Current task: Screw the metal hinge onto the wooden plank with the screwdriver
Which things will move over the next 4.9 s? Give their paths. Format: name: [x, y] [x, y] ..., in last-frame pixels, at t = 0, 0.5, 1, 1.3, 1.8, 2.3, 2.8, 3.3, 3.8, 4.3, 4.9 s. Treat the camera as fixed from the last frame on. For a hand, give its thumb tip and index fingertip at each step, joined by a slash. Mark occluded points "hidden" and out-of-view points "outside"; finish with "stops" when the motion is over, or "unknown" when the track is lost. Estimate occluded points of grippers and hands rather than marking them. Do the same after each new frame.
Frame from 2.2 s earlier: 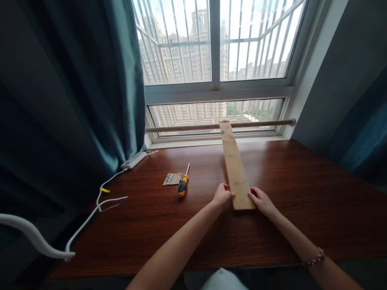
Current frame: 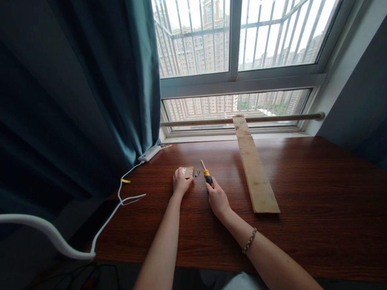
yellow and black screwdriver: [208, 177] [213, 178] [237, 182] [287, 180] [288, 192] [287, 193] [287, 193] [287, 193] hidden hidden hidden
small wood piece with metal hinge: [186, 172] [196, 170] [200, 173] [203, 174] [204, 175] [204, 175] [205, 175] [225, 151] [236, 144] [234, 151] [233, 152]
left hand: [191, 177]/[182, 167] [201, 176]/[192, 165] [205, 178]/[197, 166] [208, 179]/[201, 169] [209, 180]/[203, 171] [209, 180]/[203, 172] [210, 180]/[204, 172] [227, 159]/[223, 149] [238, 143]/[239, 145] [238, 150]/[237, 150] [240, 152]/[237, 151]
right hand: [212, 191]/[204, 183] [216, 191]/[209, 186] [248, 198]/[241, 187] [298, 203]/[292, 190] [299, 209]/[292, 203] [251, 186]/[266, 173] [247, 186]/[259, 172] [221, 154]/[224, 158] [237, 146]/[237, 147] [247, 148]/[252, 152] [242, 152]/[247, 155]

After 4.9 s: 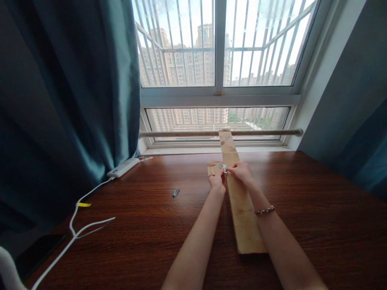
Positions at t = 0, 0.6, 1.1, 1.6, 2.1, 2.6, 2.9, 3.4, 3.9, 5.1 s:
yellow and black screwdriver: hidden hidden hidden hidden hidden [271, 215] [280, 210] [285, 209] stops
bunch of metal screws: [175, 193] [175, 193] [175, 193] [175, 193] [175, 193] [175, 193] [175, 193] [175, 193] [175, 193] [228, 181]
right hand: [227, 168]/[232, 172] [228, 169]/[232, 172] [229, 170]/[231, 172] [228, 170]/[230, 172] [234, 167]/[236, 173] [266, 210]/[271, 210] [275, 206]/[278, 206] [280, 204]/[285, 204] [181, 197]/[184, 201] [225, 178]/[226, 182]

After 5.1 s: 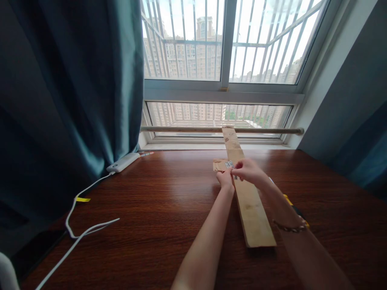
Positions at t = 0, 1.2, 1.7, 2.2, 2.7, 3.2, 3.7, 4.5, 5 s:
bunch of metal screws: [236, 176] [267, 192] stops
right hand: [233, 174]/[234, 178] [263, 194]/[264, 190] [251, 168]/[249, 166] [240, 172]/[230, 166] [240, 173]/[229, 166] [266, 183]/[266, 182] [264, 192]/[265, 190] [238, 158]/[238, 157] [236, 160]/[233, 159]

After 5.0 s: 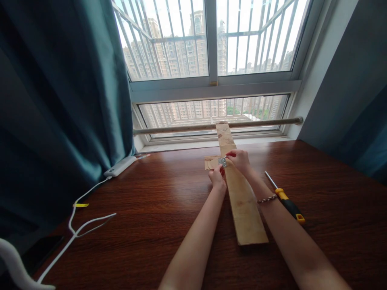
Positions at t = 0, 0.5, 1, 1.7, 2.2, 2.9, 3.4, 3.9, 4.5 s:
yellow and black screwdriver: [286, 201] [286, 201] [286, 201] [283, 199] [267, 127] [251, 138] [244, 140] [243, 140] [248, 141]
right hand: [228, 156]/[225, 156] [226, 157]/[223, 158] [230, 154]/[230, 147] [279, 191]/[277, 188] [264, 127]/[260, 129] [247, 136]/[249, 145] [237, 140]/[243, 145] [233, 142]/[238, 141] [238, 141]/[245, 143]

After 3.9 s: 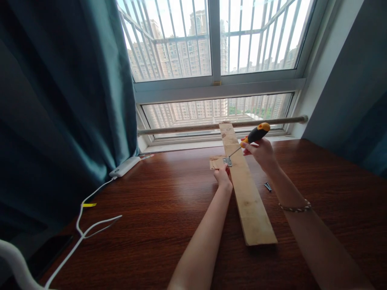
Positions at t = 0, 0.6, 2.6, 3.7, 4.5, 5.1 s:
yellow and black screwdriver: [250, 139] [255, 140] hidden [271, 170] [269, 168] [269, 168]

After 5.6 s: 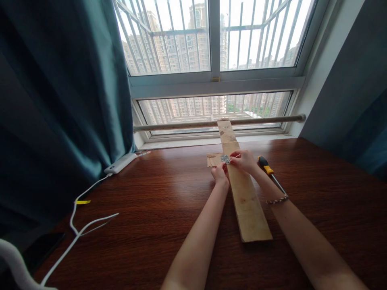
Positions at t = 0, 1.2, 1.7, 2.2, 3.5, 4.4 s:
yellow and black screwdriver: [267, 168] [266, 167] [268, 164] [265, 134] [251, 139] [248, 138]
right hand: [231, 158]/[229, 159] [260, 166]/[264, 162] [267, 167]/[269, 164] [258, 133]/[262, 134] [243, 142]/[249, 138] [239, 142]/[246, 139]

